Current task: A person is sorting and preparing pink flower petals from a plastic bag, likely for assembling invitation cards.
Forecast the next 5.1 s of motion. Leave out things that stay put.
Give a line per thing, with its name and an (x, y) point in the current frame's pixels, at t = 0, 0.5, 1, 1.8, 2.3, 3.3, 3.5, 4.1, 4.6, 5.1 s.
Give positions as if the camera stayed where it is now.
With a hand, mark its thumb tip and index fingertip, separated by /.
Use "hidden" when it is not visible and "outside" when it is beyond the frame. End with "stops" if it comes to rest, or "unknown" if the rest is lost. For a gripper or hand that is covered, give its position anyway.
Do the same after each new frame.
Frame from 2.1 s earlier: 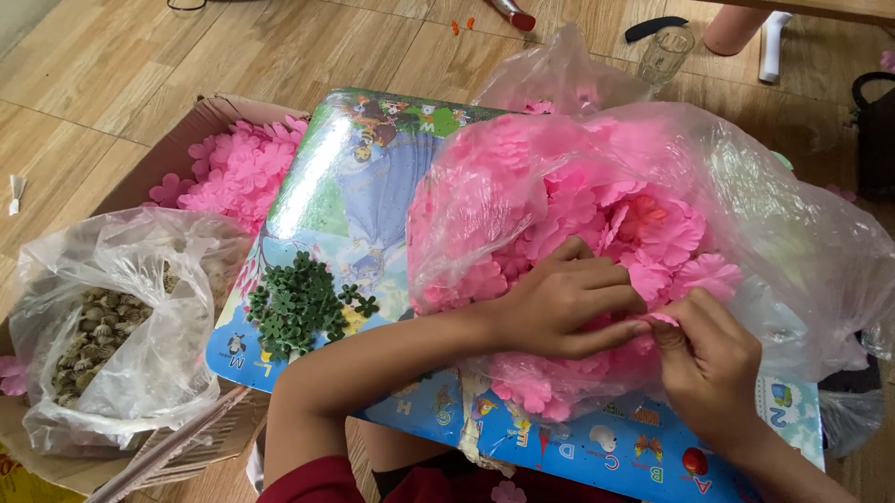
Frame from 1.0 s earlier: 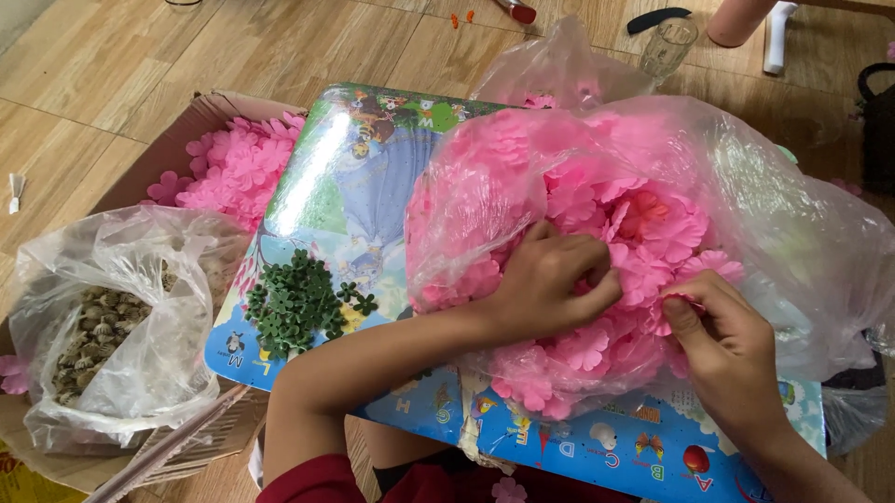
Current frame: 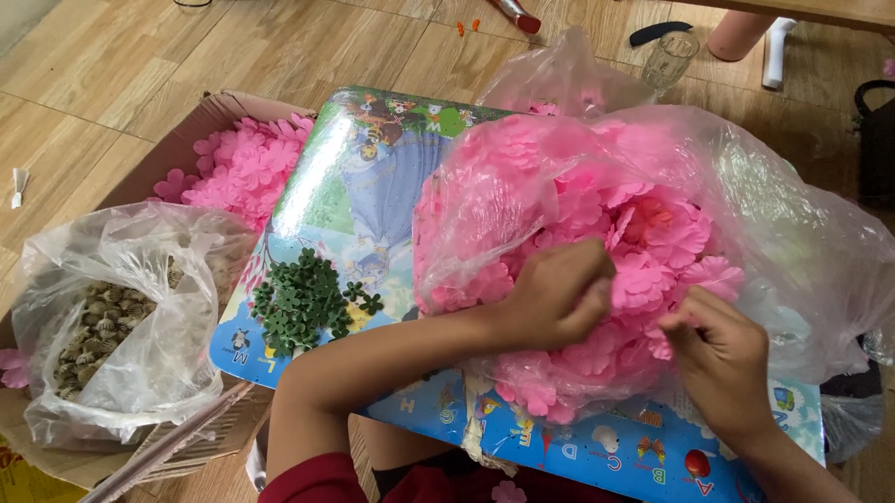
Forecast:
small stack of pink fabric petals: (668, 321) (684, 306) (669, 302) (659, 302) (664, 331) hidden hidden hidden hidden hidden
left hand: (597, 285)/(602, 280) (622, 284)/(610, 289) (635, 301)/(630, 296) (635, 302)/(640, 293) (645, 340)/(633, 320) (626, 288)/(646, 270) (622, 283)/(635, 270) (632, 294)/(615, 298) (639, 284)/(625, 283) (631, 281)/(642, 269)
right hand: (660, 317)/(675, 354) (676, 299)/(674, 319) (645, 322)/(660, 276) (646, 317)/(648, 290) (647, 332)/(687, 362) (645, 315)/(692, 263) (642, 326)/(679, 270) (648, 329)/(659, 282) (658, 304)/(659, 285) (675, 298)/(673, 285)

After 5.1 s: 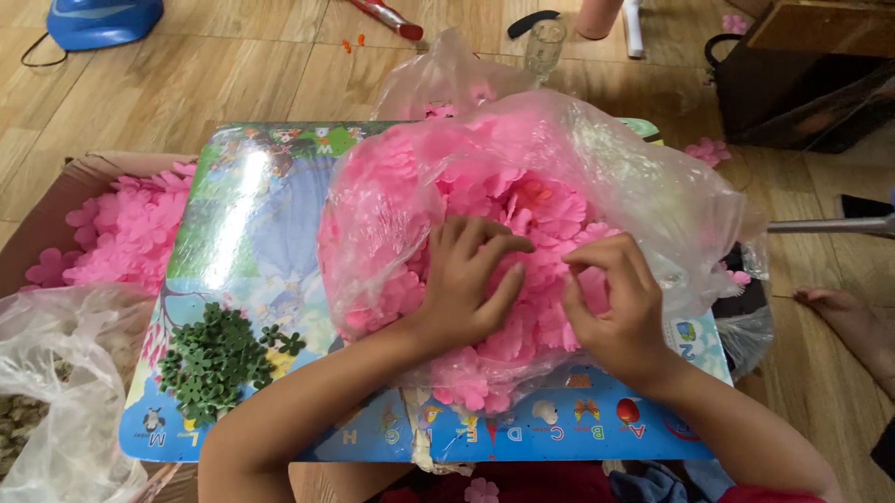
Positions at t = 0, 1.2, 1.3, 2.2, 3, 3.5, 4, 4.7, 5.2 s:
left hand: (523, 263)/(532, 249) (544, 278)/(538, 265) (544, 277)/(543, 262) (533, 280)/(534, 271) (532, 277)/(533, 265) (527, 267)/(534, 239) (493, 235)/(506, 212) (499, 261)/(494, 187) (499, 257)/(500, 263)
right hand: (569, 269)/(561, 259) (534, 289)/(546, 262) (525, 290)/(541, 252) (547, 289)/(550, 276) (547, 288)/(542, 256) (554, 256)/(562, 266) (580, 242)/(580, 215) (532, 216)/(559, 197) (527, 278)/(536, 276)

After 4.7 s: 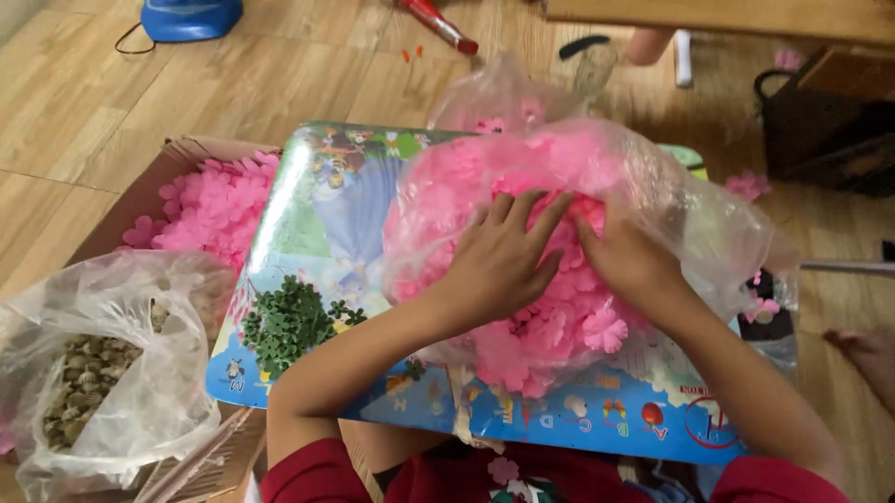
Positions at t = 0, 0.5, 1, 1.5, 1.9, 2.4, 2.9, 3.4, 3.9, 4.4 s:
layered pink fabric flower petals: hidden hidden (583, 252) (585, 268) (595, 275) (594, 293) (588, 274) (597, 294) (586, 272) (596, 276)
left hand: (554, 251)/(564, 190) (556, 247)/(548, 256) (568, 257)/(558, 240) (572, 252)/(562, 259) (578, 270)/(579, 266) (584, 287)/(585, 277) (565, 266)/(564, 274) (586, 307)/(572, 298) (564, 287)/(551, 282) (566, 284)/(562, 284)
right hand: (578, 223)/(602, 212) (571, 271)/(581, 269) (567, 273)/(575, 228) (567, 278)/(573, 270) (584, 282)/(582, 274) (602, 281)/(593, 321) (598, 301)/(600, 330) (608, 285)/(616, 272) (588, 272)/(584, 272) (594, 283)/(592, 281)

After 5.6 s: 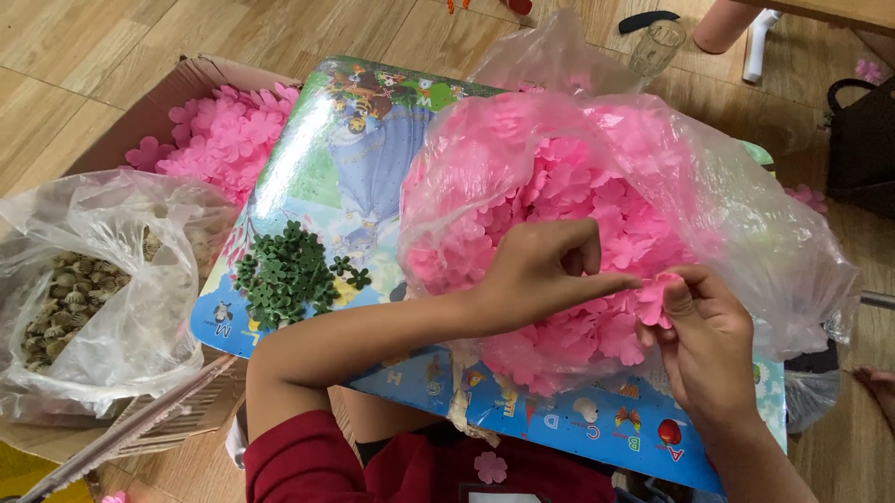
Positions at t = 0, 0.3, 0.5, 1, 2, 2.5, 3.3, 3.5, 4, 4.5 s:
layered pink fabric flower petals: (656, 298) (659, 288) (659, 294) (657, 290) (640, 305) (652, 315) (651, 294) (658, 306) (656, 298) (666, 291)
left hand: (626, 285)/(582, 277) (631, 310)/(620, 291) (638, 309)/(629, 287) (623, 309)/(621, 296) (609, 302)/(614, 276) (624, 314)/(624, 304) (630, 315)/(619, 295) (641, 329)/(635, 286) (624, 302)/(624, 291) (605, 264)/(602, 246)
right hand: (683, 283)/(661, 278) (656, 299)/(655, 273) (654, 300)/(643, 299) (671, 301)/(643, 317) (655, 297)/(634, 296) (662, 299)/(649, 325) (655, 295)/(645, 290) (676, 289)/(656, 307) (669, 299)/(652, 320) (684, 275)/(677, 263)

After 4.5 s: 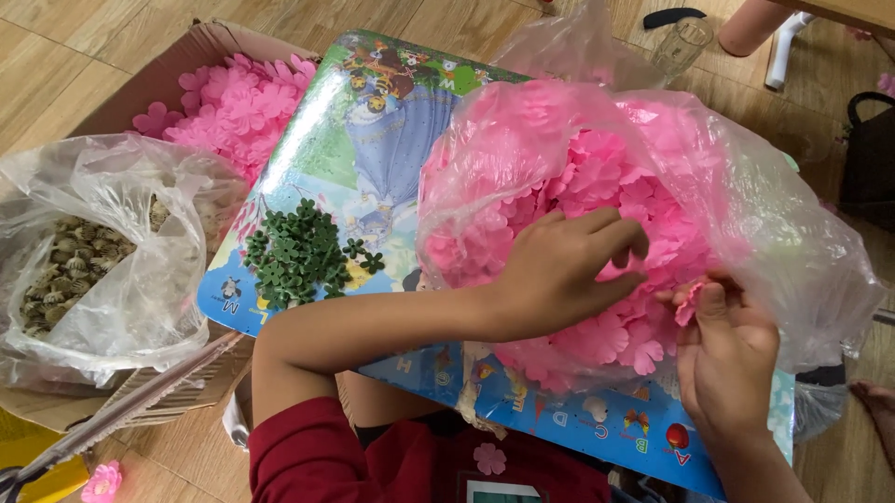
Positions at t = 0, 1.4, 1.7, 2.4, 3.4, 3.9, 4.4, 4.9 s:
layered pink fabric flower petals: (689, 300) (679, 341) (681, 339) (668, 308) (677, 317) (669, 290) (662, 299) (671, 285)
left hand: (634, 269)/(633, 250) (667, 350)/(665, 320) (663, 342)/(659, 324) (659, 291)/(629, 279) (657, 319)/(637, 308) (645, 304)/(653, 279) (645, 303)/(638, 286) (629, 274)/(618, 247)
right hand: (711, 285)/(703, 272) (686, 332)/(661, 338) (699, 337)/(662, 349) (673, 313)/(670, 307) (668, 333)/(678, 301) (665, 301)/(657, 294) (668, 318)/(643, 309) (664, 294)/(670, 275)

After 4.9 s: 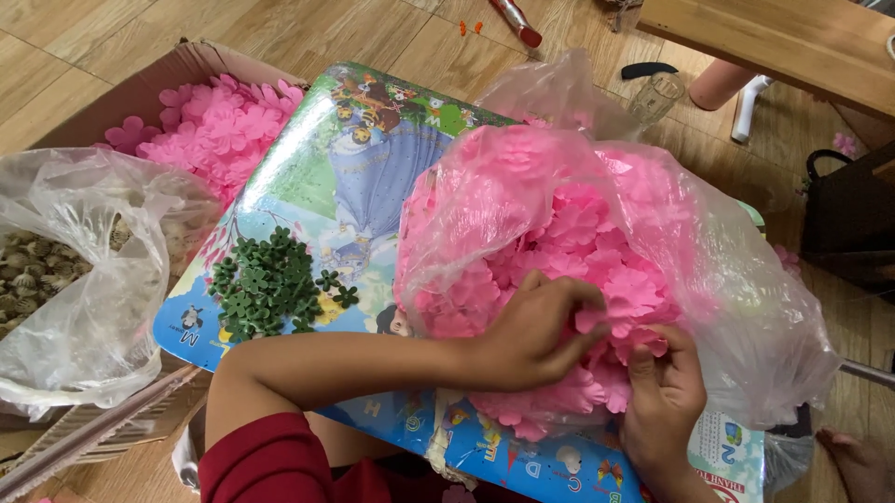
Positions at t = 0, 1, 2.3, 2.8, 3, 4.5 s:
layered pink fabric flower petals: (643, 342) (647, 356) (641, 398) (646, 358) (651, 348) (620, 355)
left hand: (603, 333)/(594, 305) (613, 371)/(607, 349) (600, 336)/(571, 334) (600, 320)/(571, 312) (603, 328)/(568, 310) (608, 358)/(604, 347)
right hand: (636, 351)/(643, 332) (637, 365)/(625, 376) (704, 374)/(639, 389) (653, 343)/(640, 336) (671, 340)/(655, 351) (631, 355)/(617, 364)

